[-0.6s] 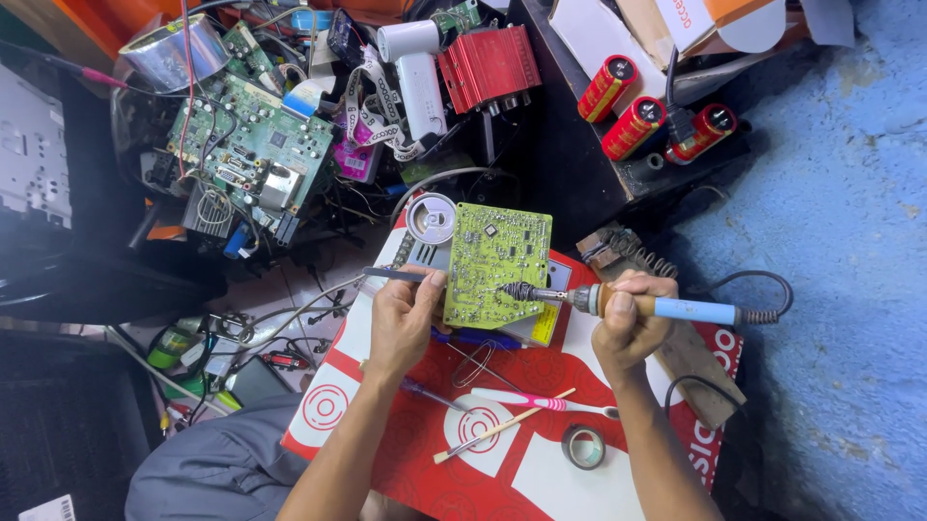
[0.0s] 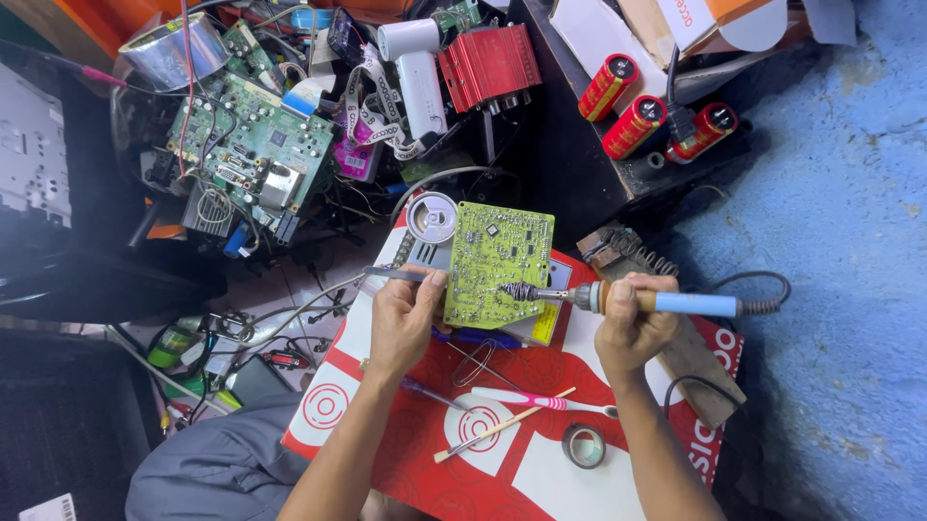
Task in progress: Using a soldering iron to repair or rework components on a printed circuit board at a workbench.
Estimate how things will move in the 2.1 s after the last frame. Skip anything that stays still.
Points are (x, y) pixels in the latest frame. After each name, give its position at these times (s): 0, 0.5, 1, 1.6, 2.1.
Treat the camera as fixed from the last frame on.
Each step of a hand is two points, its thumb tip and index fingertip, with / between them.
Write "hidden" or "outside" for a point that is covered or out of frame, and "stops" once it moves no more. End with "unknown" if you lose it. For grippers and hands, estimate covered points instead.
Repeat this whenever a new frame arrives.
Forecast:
blue-handled soldering iron: (637, 300) (623, 279) stops
right hand: (625, 277)/(624, 287) (621, 255)/(612, 269) (628, 257)/(619, 271) (627, 256)/(615, 269) (627, 262)/(622, 278)

